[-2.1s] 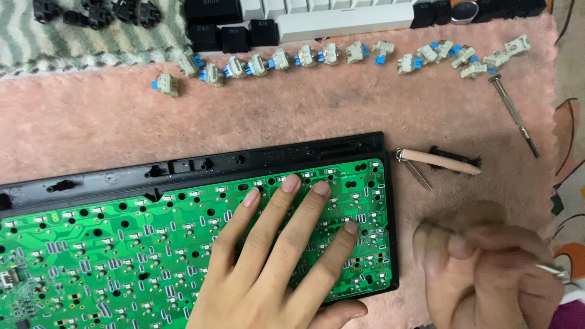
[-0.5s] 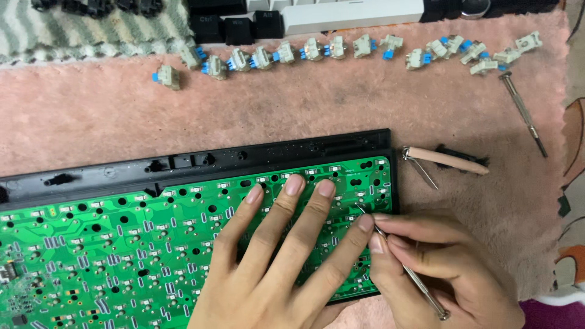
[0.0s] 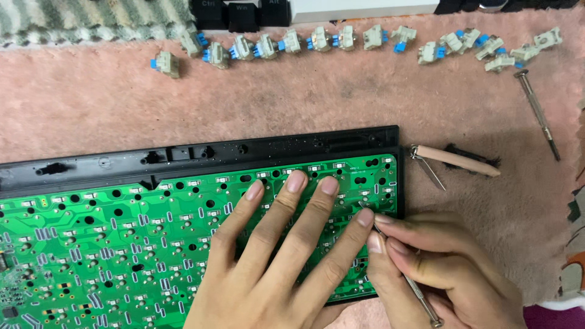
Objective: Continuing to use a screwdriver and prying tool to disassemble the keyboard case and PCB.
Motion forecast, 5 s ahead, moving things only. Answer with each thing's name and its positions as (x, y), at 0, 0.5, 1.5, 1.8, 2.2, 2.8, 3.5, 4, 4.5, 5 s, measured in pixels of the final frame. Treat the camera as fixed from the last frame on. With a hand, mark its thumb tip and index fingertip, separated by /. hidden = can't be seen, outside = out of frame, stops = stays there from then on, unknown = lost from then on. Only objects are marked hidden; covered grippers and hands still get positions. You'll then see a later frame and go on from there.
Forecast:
left hand: (368, 292)/(372, 215) (369, 284)/(370, 214) (381, 297)/(374, 214) (377, 295)/(374, 218) (381, 298)/(370, 216) (371, 298)/(370, 216) (376, 300)/(372, 217) (373, 288)/(370, 215) (374, 285)/(370, 218) (371, 280)/(370, 218)
right hand: (370, 243)/(379, 262) (365, 247)/(373, 258) (369, 239)/(376, 264) (374, 236)/(376, 265) (372, 250)/(374, 261) (374, 258)/(371, 262) (375, 255)/(375, 258) (376, 261)/(378, 260) (375, 253)/(381, 276) (377, 263)/(379, 273)

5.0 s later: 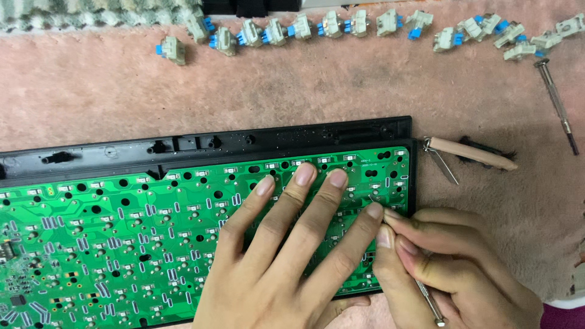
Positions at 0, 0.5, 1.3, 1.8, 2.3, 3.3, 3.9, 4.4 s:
left hand: (382, 274)/(380, 210) (374, 264)/(380, 212) (382, 280)/(384, 208) (369, 266)/(381, 209) (370, 267)/(381, 211) (384, 287)/(382, 212) (395, 297)/(383, 207) (393, 291)/(382, 209)
right hand: (386, 256)/(388, 267) (398, 272)/(393, 263) (404, 276)/(402, 250) (395, 272)/(389, 254) (395, 269)/(389, 253) (404, 269)/(407, 253) (423, 282)/(403, 236) (411, 264)/(383, 222)

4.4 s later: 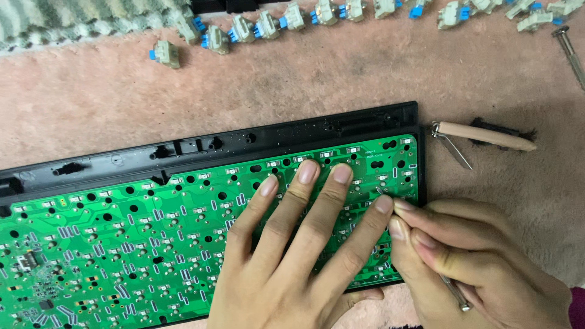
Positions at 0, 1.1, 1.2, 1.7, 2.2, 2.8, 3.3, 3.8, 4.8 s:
left hand: (401, 285)/(388, 201) (391, 276)/(390, 203) (387, 276)/(388, 202) (390, 289)/(387, 201) (391, 276)/(384, 199) (400, 284)/(387, 203) (396, 281)/(388, 201) (394, 279)/(386, 203) (401, 283)/(385, 204)
right hand: (425, 252)/(394, 211) (415, 252)/(414, 237) (419, 253)/(408, 223) (408, 234)/(404, 211) (401, 236)/(405, 247) (410, 247)/(413, 241) (414, 241)/(409, 216) (412, 246)/(411, 227) (402, 225)/(396, 216)

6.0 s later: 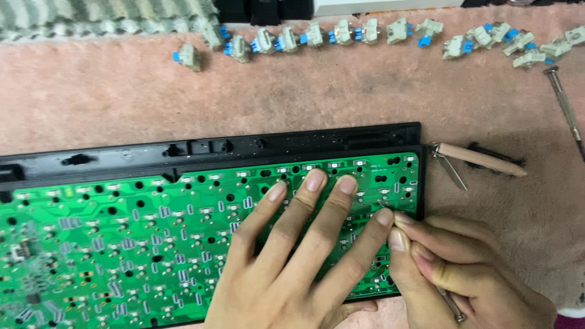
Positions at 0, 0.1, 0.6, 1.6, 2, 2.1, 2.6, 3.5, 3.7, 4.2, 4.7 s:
left hand: (395, 293)/(393, 215) (395, 288)/(391, 216) (406, 296)/(394, 217) (405, 295)/(394, 214) (407, 295)/(396, 216) (410, 297)/(396, 214) (404, 296)/(396, 213) (409, 295)/(398, 214) (411, 293)/(397, 213) (412, 296)/(396, 213) (411, 292)/(394, 213)
right hand: (399, 241)/(402, 270) (399, 250)/(402, 266) (417, 269)/(413, 255) (413, 269)/(409, 241) (410, 262)/(410, 241) (405, 259)/(414, 260) (417, 269)/(403, 228) (406, 257)/(421, 261) (407, 258)/(409, 244) (403, 250)/(414, 262) (409, 263)/(405, 233)

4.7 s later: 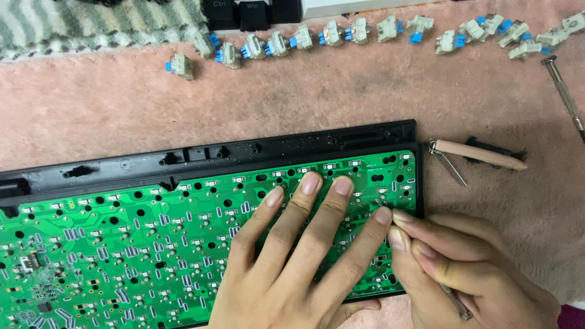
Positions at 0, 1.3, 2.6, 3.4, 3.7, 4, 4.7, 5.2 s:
green keyboard circuit board: (181, 251) (174, 270) (70, 311) (77, 298) (82, 296) (87, 291) (121, 258) (117, 260)
small silver precision screwdriver: (424, 261) (542, 229) hidden hidden hidden hidden hidden (521, 213)
black fabric scrap: (495, 149) (495, 149) (331, 252) (330, 212) (342, 195) (338, 202) (337, 185) (493, 122)
left hand: (405, 291)/(387, 213) (285, 328)/(322, 228) outside/(244, 246) outside/(250, 234) outside/(250, 230) outside/(251, 230) (223, 321)/(258, 217) (256, 314)/(260, 212)
right hand: (409, 260)/(403, 231) (516, 211)/(525, 210) (363, 275)/(339, 253) (343, 231)/(339, 224) (367, 207)/(365, 203) (374, 229)/(356, 206) (393, 188)/(355, 188) (532, 135)/(521, 110)

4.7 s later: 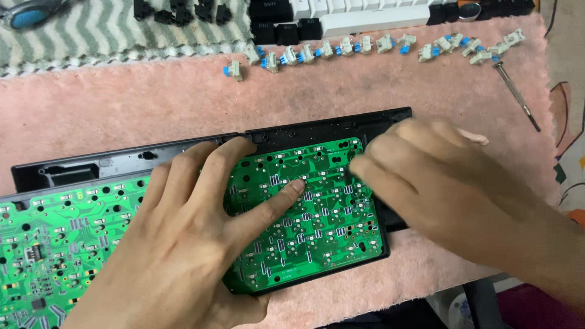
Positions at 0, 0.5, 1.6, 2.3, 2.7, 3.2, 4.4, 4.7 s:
green keyboard circuit board: (172, 239) (174, 235) (210, 210) (190, 229) (186, 225) (182, 227) (180, 227) (174, 229)
small silver precision screwdriver: hidden (484, 176) (486, 187) (419, 187) (397, 188) (399, 188) (399, 186) (405, 174)
black fabric scrap: (350, 170) (452, 115) (472, 109) stops
left hand: (254, 309)/(296, 189) (289, 292)/(297, 187) (334, 209)/(348, 178) (349, 279)/(342, 200) (339, 275)/(337, 198) (337, 273)/(335, 198) (336, 268)/(337, 200) (334, 272)/(333, 203)
right hand: (392, 168)/(364, 171) (478, 120)/(468, 107) (468, 193)/(482, 177) (391, 193)/(374, 178) (376, 182)/(365, 183) (376, 185)/(359, 183) (377, 186)/(359, 178) (382, 185)/(369, 165)

